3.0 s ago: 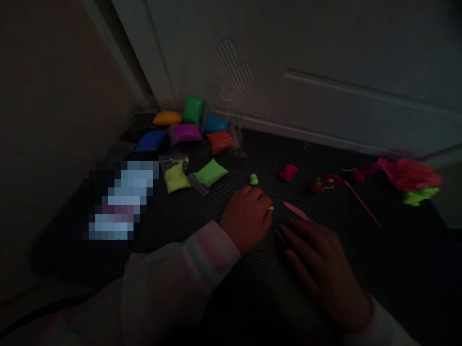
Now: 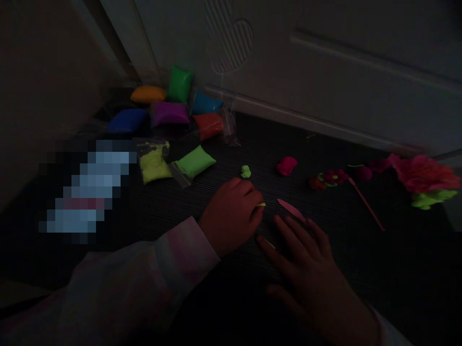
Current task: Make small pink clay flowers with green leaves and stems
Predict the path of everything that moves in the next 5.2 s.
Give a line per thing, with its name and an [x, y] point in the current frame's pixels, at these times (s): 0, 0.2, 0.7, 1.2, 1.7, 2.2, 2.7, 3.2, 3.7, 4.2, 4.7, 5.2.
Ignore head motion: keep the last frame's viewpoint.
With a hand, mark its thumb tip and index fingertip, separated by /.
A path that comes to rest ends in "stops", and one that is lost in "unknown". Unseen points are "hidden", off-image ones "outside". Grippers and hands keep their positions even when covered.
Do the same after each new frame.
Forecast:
thin yellow clay strand: [271, 244] [264, 227] [267, 235] [277, 243] hidden hidden hidden hidden hidden [278, 232] stops
right hand: [269, 275]/[260, 237] [270, 272]/[262, 233] [283, 250]/[277, 230] [285, 256]/[282, 251] [275, 278]/[268, 240] [279, 274]/[272, 238] [278, 274]/[271, 237] [278, 273]/[271, 236] [277, 278]/[271, 237] [278, 274]/[273, 235] [277, 277]/[270, 238] [283, 266]/[279, 228]

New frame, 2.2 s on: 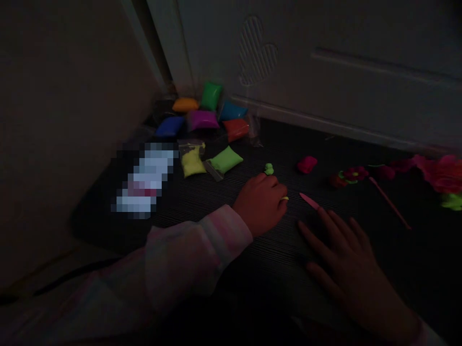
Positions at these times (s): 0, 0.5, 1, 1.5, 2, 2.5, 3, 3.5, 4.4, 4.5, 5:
thin yellow clay strand: hidden hidden hidden hidden [298, 223] [298, 222] [298, 222] [303, 226] [376, 220] [382, 221] [398, 225]
left hand: [284, 200]/[281, 200] [284, 199]/[281, 199] [283, 199]/[281, 198] [284, 200]/[280, 198] [284, 200]/[281, 198] [284, 199]/[280, 198] [284, 199]/[281, 198] [284, 200]/[281, 198] [329, 189]/[355, 147] [329, 188]/[356, 146] [343, 183]/[363, 142]
right hand: [300, 261]/[293, 228] [299, 261]/[292, 227] [299, 260]/[292, 225] [298, 263]/[292, 226] [300, 260]/[294, 225] [298, 263]/[291, 228] [304, 254]/[300, 219] [310, 239]/[310, 231] [385, 232]/[373, 231] [394, 234]/[380, 234] [405, 239]/[394, 237]

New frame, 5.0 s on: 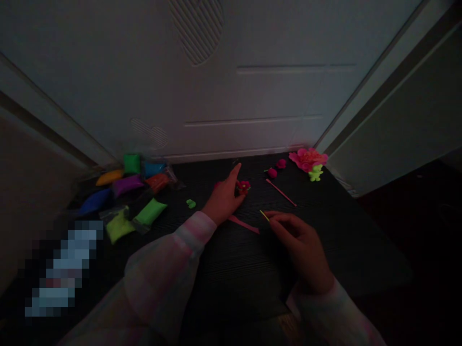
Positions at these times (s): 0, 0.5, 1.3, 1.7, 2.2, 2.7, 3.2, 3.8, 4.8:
small pink clay flower in an orange pot: [244, 187] [210, 202] [213, 209] stops
thin yellow clay strand: [265, 215] [215, 219] [202, 223] [203, 222] [203, 222] [204, 220] [203, 220] stops
left hand: [244, 195]/[241, 165] [214, 219]/[204, 189] [210, 231]/[204, 213] [209, 230]/[205, 214] [206, 221]/[203, 213] [205, 222]/[203, 211] [205, 223]/[203, 212] stops
right hand: [268, 224]/[268, 224] [232, 224]/[231, 223] [220, 230]/[219, 230] [220, 230]/[219, 231] [221, 230]/[219, 225] [221, 228]/[220, 225] [221, 225]/[221, 223] [220, 230]/[221, 222] [221, 225]/[219, 222]

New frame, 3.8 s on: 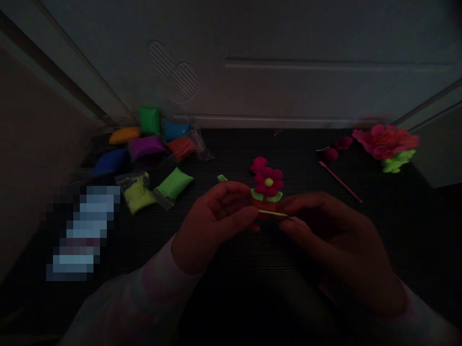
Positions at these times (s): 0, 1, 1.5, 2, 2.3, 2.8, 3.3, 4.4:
small pink clay flower in an orange pot: [267, 191] [273, 197] [268, 194] [267, 191] [260, 190] [247, 174] [274, 200] [272, 210]
thin yellow clay strand: [273, 213] [272, 217] [270, 215] [266, 211] [259, 224] [248, 235] [252, 241] [252, 241]
left hand: [260, 211]/[252, 194] [262, 217]/[257, 197] [259, 216]/[255, 196] [265, 220]/[252, 195] [262, 215]/[252, 192] [249, 197]/[238, 179] [266, 221]/[261, 199] [269, 226]/[268, 206]
right hand: [282, 225]/[283, 214] [284, 220]/[284, 215] [286, 222]/[283, 208] [276, 220]/[276, 216] [269, 235]/[268, 231] [257, 233]/[251, 233] [282, 212]/[285, 177] [270, 218]/[272, 195]

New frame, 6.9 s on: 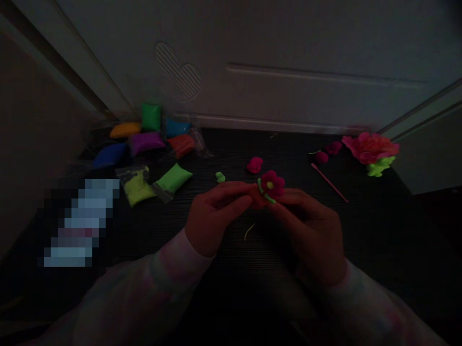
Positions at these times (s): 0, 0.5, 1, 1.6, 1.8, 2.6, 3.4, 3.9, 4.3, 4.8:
small pink clay flower in an orange pot: [266, 190] [265, 190] [267, 188] [266, 188] [272, 196] [273, 198] [269, 187] [267, 189] [261, 195] [254, 202]
left hand: [251, 200]/[252, 188] [252, 200]/[256, 197] [253, 197]/[255, 189] [257, 207]/[251, 183] [258, 212]/[258, 191] [257, 213]/[264, 194] [251, 198]/[255, 184] [252, 197]/[252, 186] [251, 194]/[244, 190] [252, 198]/[249, 178]
right hand: [268, 207]/[267, 200] [268, 206]/[265, 199] [264, 207]/[266, 199] [272, 206]/[272, 184] [265, 206]/[270, 192] [266, 203]/[266, 200] [258, 209]/[259, 191] [260, 205]/[261, 198] [257, 207]/[258, 199] [263, 206]/[262, 185]

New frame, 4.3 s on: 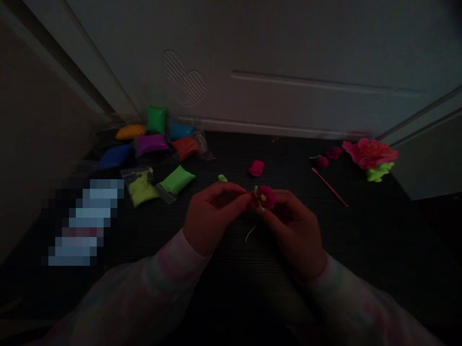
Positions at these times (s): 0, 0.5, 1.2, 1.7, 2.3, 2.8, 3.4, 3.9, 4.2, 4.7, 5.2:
small pink clay flower in an orange pot: [262, 198] [255, 205] [259, 210] [254, 205] [297, 177] [363, 160] [344, 156] [344, 161] [345, 161] [347, 154] [262, 192]
left hand: [252, 197]/[246, 193] [253, 201]/[251, 181] [257, 206]/[256, 187] [254, 198]/[253, 186] [247, 187]/[246, 188] [243, 194]/[243, 193] [249, 199]/[247, 197] [245, 199]/[246, 197] [245, 200]/[246, 197] [253, 203]/[249, 196] [257, 204]/[255, 190]
right hand: [259, 210]/[260, 202] [264, 209]/[263, 189] [264, 210]/[262, 193] [265, 212]/[260, 204] [304, 187]/[294, 184] [367, 168]/[354, 167] [351, 164]/[341, 164] [345, 168]/[339, 166] [346, 168]/[340, 165] [345, 169]/[334, 168] [269, 208]/[263, 204]

